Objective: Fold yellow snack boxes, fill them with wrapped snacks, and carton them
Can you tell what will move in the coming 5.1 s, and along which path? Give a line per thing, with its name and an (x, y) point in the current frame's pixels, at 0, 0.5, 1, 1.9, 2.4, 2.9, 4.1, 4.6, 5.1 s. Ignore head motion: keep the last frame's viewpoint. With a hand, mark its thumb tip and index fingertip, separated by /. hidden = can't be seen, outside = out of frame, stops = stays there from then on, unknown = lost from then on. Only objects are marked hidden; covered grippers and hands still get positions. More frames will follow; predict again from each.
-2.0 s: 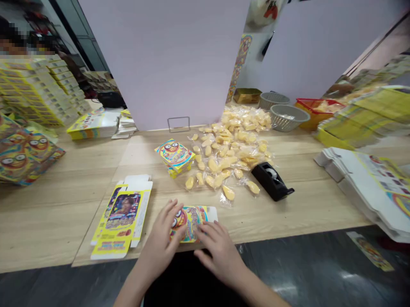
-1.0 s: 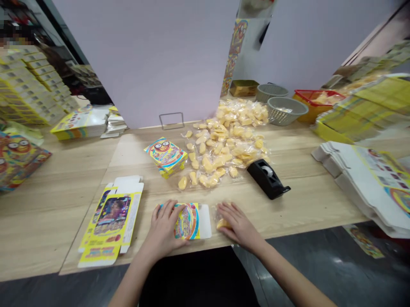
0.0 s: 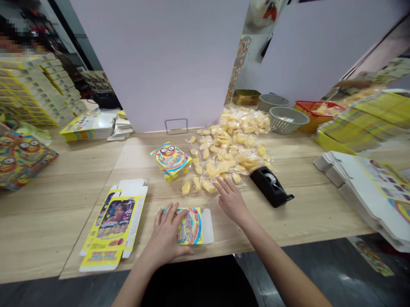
yellow cartoon snack box: (183, 226) (182, 226) (182, 226) (181, 223) (181, 219) (197, 218) (183, 223) (186, 224) (191, 221)
wrapped yellow snack: hidden (259, 208) (241, 191) (206, 214) hidden hidden hidden hidden hidden
wrapped yellow snack: (208, 186) (209, 179) (227, 208) (208, 227) hidden hidden hidden hidden hidden
left hand: (190, 253)/(187, 213) (214, 186)/(220, 181) (234, 205)/(228, 199) (194, 243)/(187, 205) (197, 234)/(186, 200) (184, 216)/(183, 200) (178, 224)/(167, 209) (171, 225)/(177, 217) (175, 221)/(181, 217)
right hand: (217, 199)/(208, 189) (262, 199)/(256, 199) (233, 194)/(240, 184) (208, 225)/(206, 207) (192, 214)/(190, 208) (223, 220)/(214, 207) (182, 214)/(171, 209) (196, 222)/(185, 207) (258, 200)/(261, 189)

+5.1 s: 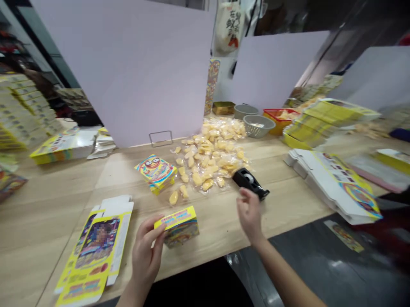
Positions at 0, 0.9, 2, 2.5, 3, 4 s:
yellow cartoon snack box: (179, 227) (192, 219) (192, 213) (184, 196) (157, 167) (157, 167)
yellow cartoon snack box: (97, 251) (97, 251) (97, 251) (96, 250) (98, 247) (178, 254)
left hand: (163, 230)/(168, 224) (182, 222)/(189, 213) (184, 221)/(188, 208) (132, 237)/(121, 224) (117, 262)/(121, 237) (174, 295)/(187, 229)
right hand: (239, 198)/(241, 188) (265, 198)/(261, 200) (198, 216)/(207, 199) (190, 184)/(191, 177) (171, 200)/(172, 193) (190, 246)/(195, 242)

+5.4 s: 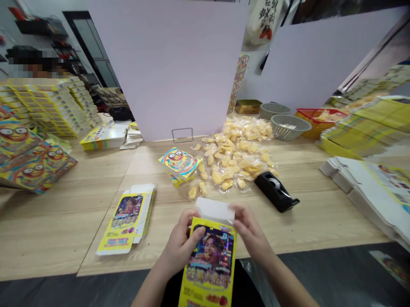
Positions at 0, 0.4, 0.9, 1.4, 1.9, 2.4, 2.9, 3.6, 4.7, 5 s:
yellow cartoon snack box: (209, 263) (205, 257) (205, 262) (206, 256) (194, 242) (194, 223) (206, 217) (198, 215) (189, 226) (179, 246)
pair of wrapped yellow snacks: hidden hidden hidden (221, 181) (219, 178) (226, 215) stops
left hand: (202, 228)/(201, 220) (202, 223)/(192, 209) (207, 235)/(194, 213) (200, 227)/(201, 214) (184, 219)/(181, 211) (175, 216)/(170, 209) (193, 222)/(195, 217) (191, 223)/(195, 220) unknown
right hand: (230, 214)/(225, 212) (229, 230)/(214, 217) (216, 220)/(205, 217) (222, 230)/(216, 212) (212, 179)/(217, 169) (280, 196)/(280, 192) (304, 196)/(299, 199) (224, 215)/(218, 199) (202, 229)/(201, 223) (191, 255)/(188, 247)

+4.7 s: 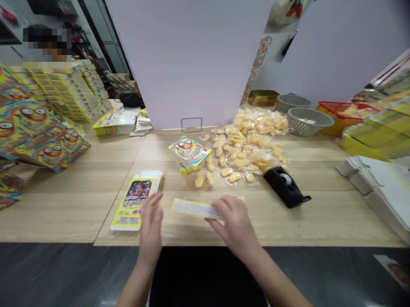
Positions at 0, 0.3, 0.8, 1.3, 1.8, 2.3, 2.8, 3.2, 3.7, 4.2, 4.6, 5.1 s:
yellow cartoon snack box: (197, 211) (186, 229) (190, 218) stops
pair of wrapped yellow snacks: (232, 205) (232, 205) (229, 220) (215, 215) hidden hidden hidden hidden hidden hidden hidden hidden
wrapped yellow snack: hidden hidden hidden hidden hidden hidden (253, 168) (228, 193) (202, 195) (195, 197) (197, 197) (235, 223)
wrapped yellow snack: hidden hidden hidden hidden hidden hidden hidden (236, 197) (236, 197) (238, 201) (240, 196) (267, 202)
right hand: (210, 216)/(208, 210) (197, 238)/(194, 231) (229, 228)/(222, 212) (223, 220)/(217, 212) (231, 192)/(222, 188) (241, 184)/(236, 175) (263, 165)/(258, 166) (237, 195)/(243, 181) (229, 195)/(230, 184) (242, 188)/(226, 187) (232, 191)/(228, 199) (254, 195)/(253, 199)

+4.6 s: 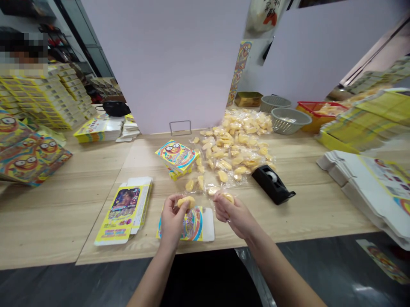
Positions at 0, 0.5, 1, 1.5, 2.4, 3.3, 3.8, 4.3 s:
yellow cartoon snack box: (183, 223) (183, 223) (183, 222) (183, 221) (202, 209) (200, 215) (198, 214) (197, 216)
wrapped yellow snack: (186, 203) (224, 226) (225, 240) (214, 237) hidden hidden hidden hidden
wrapped yellow snack: (226, 199) (254, 201) (225, 222) (213, 217) hidden hidden hidden hidden
left hand: (189, 200)/(182, 198) (219, 217)/(216, 213) (194, 244)/(192, 207) (198, 246)/(195, 207) (193, 214)/(192, 194) (189, 216)/(191, 208) (189, 215)/(181, 202) (189, 218)/(183, 204)
right hand: (218, 195)/(215, 202) (242, 195)/(242, 200) (223, 240)/(222, 219) (220, 226)/(218, 214) (223, 216)/(211, 203) (214, 212)/(199, 201) (204, 215)/(196, 200) (202, 221)/(198, 207)

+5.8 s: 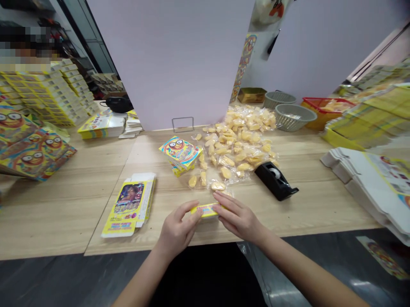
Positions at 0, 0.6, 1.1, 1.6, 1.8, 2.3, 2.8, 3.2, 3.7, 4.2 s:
yellow cartoon snack box: (206, 211) (217, 199) (217, 199) (221, 198) (219, 198) (216, 199) (217, 198) (213, 199) (196, 158) (180, 148)
yellow cartoon snack box: (127, 206) (127, 206) (127, 206) (127, 206) (127, 206) (127, 206) (127, 206) (127, 206) (127, 207) (157, 196)
left hand: (195, 219)/(203, 211) (202, 208)/(212, 203) (204, 204)/(211, 200) (206, 203)/(213, 198) (207, 204)/(210, 200) (209, 207)/(214, 196) (206, 205)/(207, 197) (207, 203)/(205, 195) (150, 206)/(141, 194) (156, 228)/(159, 212)
right hand: (221, 215)/(211, 207) (304, 183)/(301, 184) (304, 185)/(299, 187) (265, 199)/(260, 192) (224, 204)/(229, 184) (218, 200)/(228, 183) (224, 210)/(214, 203) (218, 200)/(212, 185) (214, 160)/(211, 162) (192, 201)/(191, 188)

